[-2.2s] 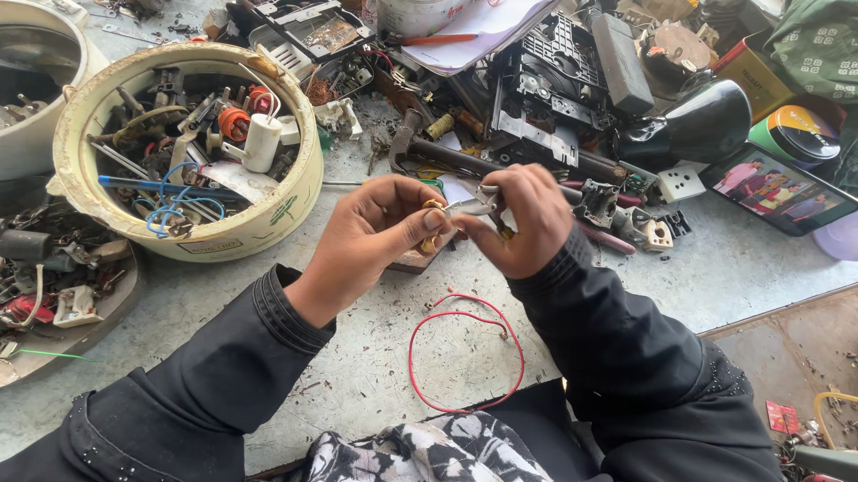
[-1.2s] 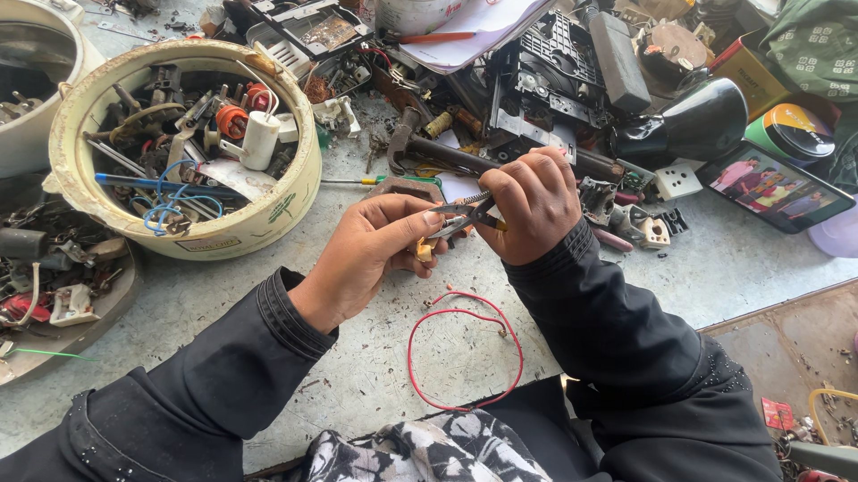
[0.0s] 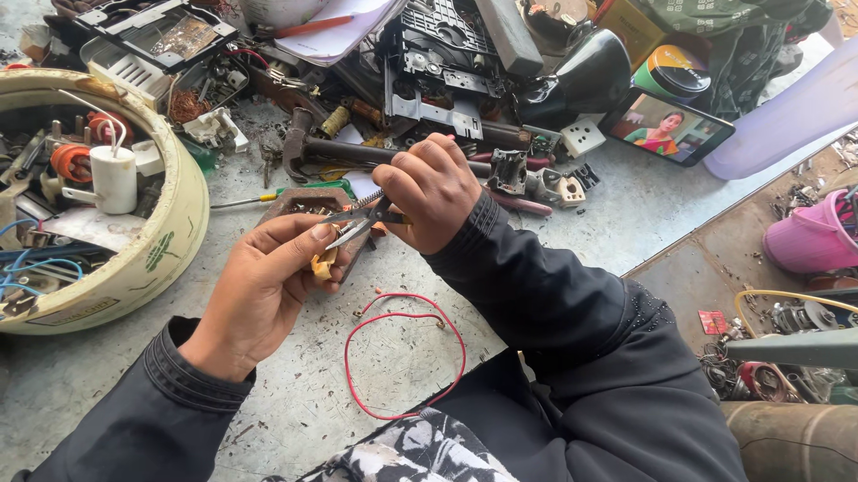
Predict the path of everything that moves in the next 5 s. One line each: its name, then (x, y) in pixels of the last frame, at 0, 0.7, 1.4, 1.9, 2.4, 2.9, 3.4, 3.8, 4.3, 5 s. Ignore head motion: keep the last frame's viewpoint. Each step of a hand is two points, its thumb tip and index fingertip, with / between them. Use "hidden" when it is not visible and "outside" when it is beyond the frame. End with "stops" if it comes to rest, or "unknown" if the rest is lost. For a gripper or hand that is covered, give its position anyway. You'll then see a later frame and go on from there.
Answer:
spring-loaded metal cutting pliers: (371, 216) (391, 209) (390, 210) (392, 207) (390, 209) (390, 206) (386, 207) (387, 206) (370, 214) (383, 244)
small yellow electrical component: (324, 258) (332, 253) (334, 256) (333, 252) (336, 255) (330, 249) (332, 253) (335, 254) (324, 257) (349, 279)
left hand: (320, 231)/(339, 226) (336, 221)/(356, 222) (336, 223)/(356, 223) (333, 220)/(354, 211) (337, 224)/(357, 222) (333, 216)/(356, 219) (332, 221)/(356, 214) (335, 223)/(356, 218) (320, 228)/(345, 218) (339, 258)/(365, 246)
right hand: (376, 217)/(380, 177) (389, 208)/(392, 174) (386, 208)/(392, 174) (382, 207)/(394, 173) (388, 213)/(392, 173) (384, 201)/(395, 174) (386, 207)/(388, 174) (384, 199)/(397, 179) (377, 226)/(376, 177) (370, 219)/(391, 196)

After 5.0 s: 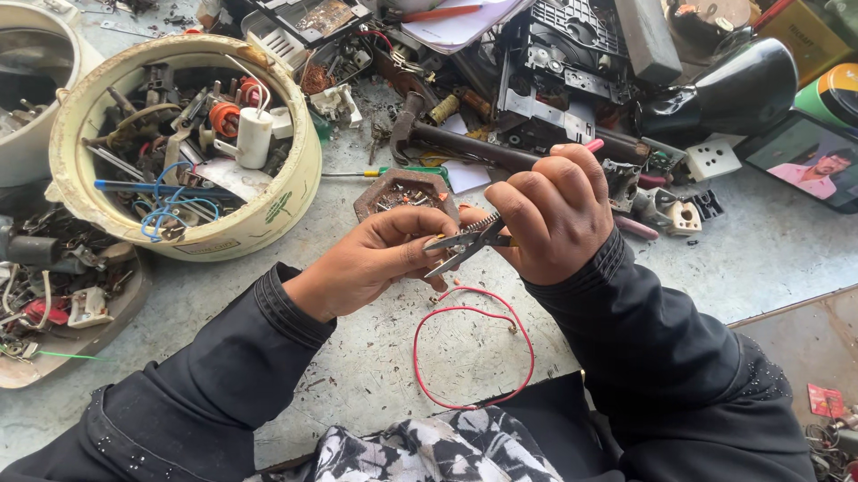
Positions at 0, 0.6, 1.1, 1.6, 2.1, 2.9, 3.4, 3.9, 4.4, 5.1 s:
spring-loaded metal cutting pliers: (476, 238) (474, 231) (448, 210) (451, 199) (448, 202) (456, 198) (476, 200) (475, 196) (477, 203) (455, 207)
small yellow electrical component: (436, 265) (441, 258) (419, 216) (408, 209) (416, 210) (424, 200) (444, 207) (439, 215) (444, 221) (426, 219)
left hand: (431, 243)/(457, 236) (433, 238)/(454, 232) (413, 228)/(427, 206) (406, 224)/(416, 201) (416, 226)/(422, 203) (424, 216)/(433, 191) (452, 220)/(457, 197) (453, 223)/(458, 206) (447, 230)/(453, 211) (432, 230)/(437, 209)
right hand: (467, 211)/(495, 192) (478, 214)/(491, 191) (463, 224)/(470, 181) (447, 214)/(466, 170) (452, 211)/(469, 171) (465, 212)/(480, 166) (461, 202)/(491, 165) (464, 205)/(492, 165) (466, 214)/(489, 177) (445, 224)/(473, 175)

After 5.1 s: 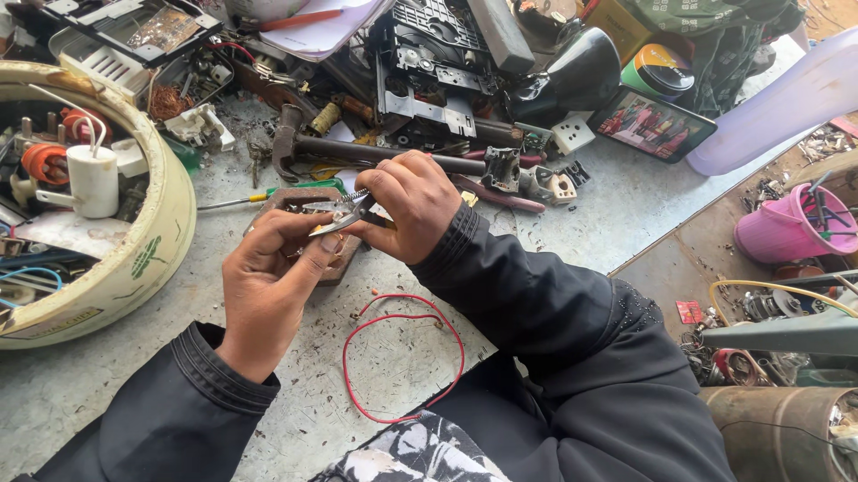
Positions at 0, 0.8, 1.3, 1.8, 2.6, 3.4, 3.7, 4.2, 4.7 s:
spring-loaded metal cutting pliers: (351, 214) (342, 216) (333, 218) (322, 210) (340, 180) (336, 184) (336, 184) (336, 188) (333, 191)
small yellow electrical component: (323, 233) (324, 247) (325, 252) (315, 246) hidden (292, 228) (291, 226) (289, 215) (287, 212)
left hand: (331, 243)/(332, 220) (333, 244)/(326, 199) (331, 243)/(323, 194) (312, 234)/(305, 186) (298, 211)/(314, 179) (284, 208)/(287, 194) (283, 206)/(285, 189) (286, 207)/(285, 180) (274, 202)/(280, 178)
right hand: (345, 234)/(362, 180) (344, 238)/(349, 185) (358, 248)/(332, 185) (367, 234)/(340, 158) (373, 213)/(369, 152) (372, 214)/(363, 155) stops

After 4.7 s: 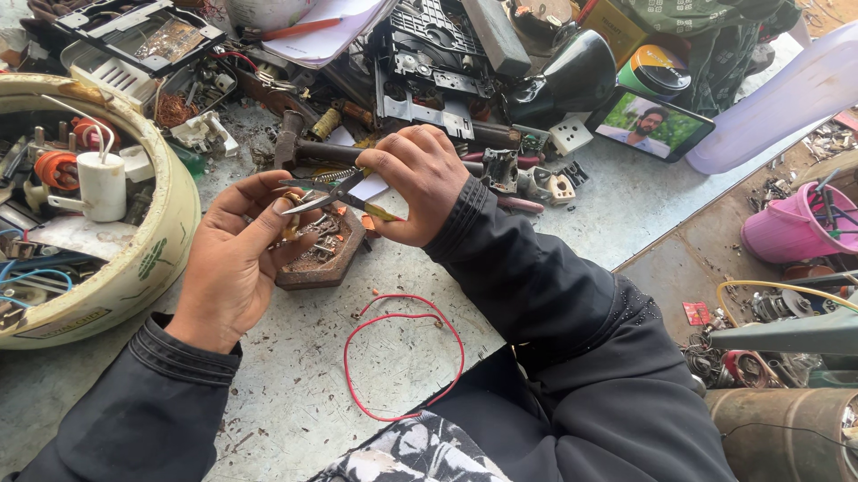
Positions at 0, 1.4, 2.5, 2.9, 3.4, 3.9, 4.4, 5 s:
small yellow electrical component: (291, 214) (286, 195) (290, 195) (309, 191) (300, 197) (287, 199) (285, 199) (281, 196)

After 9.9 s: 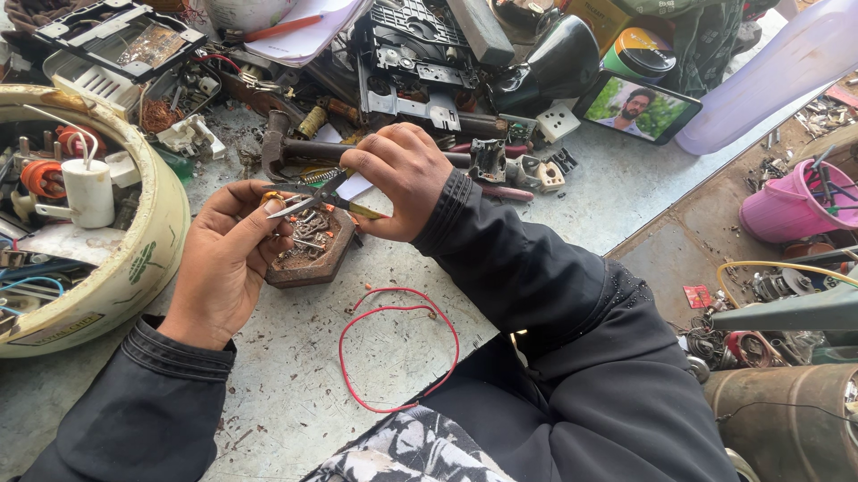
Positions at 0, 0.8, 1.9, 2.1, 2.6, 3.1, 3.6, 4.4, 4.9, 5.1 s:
spring-loaded metal cutting pliers: (323, 195) (322, 195) (322, 195) (321, 194) (328, 190) (342, 184) (343, 188) (343, 184) stops
small yellow electrical component: (273, 199) (272, 199) (271, 200) (270, 199) (274, 196) (294, 193) (304, 196) (299, 196) stops
left hand: (267, 204)/(269, 189) (266, 203)/(267, 189) (266, 204)/(269, 190) (266, 205)/(269, 191) (272, 206)/(272, 187) (287, 200)/(292, 186) stops
right hand: (362, 214)/(344, 158) (361, 214)/(344, 158) (360, 214)/(343, 158) (361, 213)/(343, 158) (362, 209)/(350, 151) (374, 200)/(360, 149) (373, 202)/(358, 151) (373, 199)/(356, 151) (379, 185)/(374, 151) (376, 194)/(365, 150)

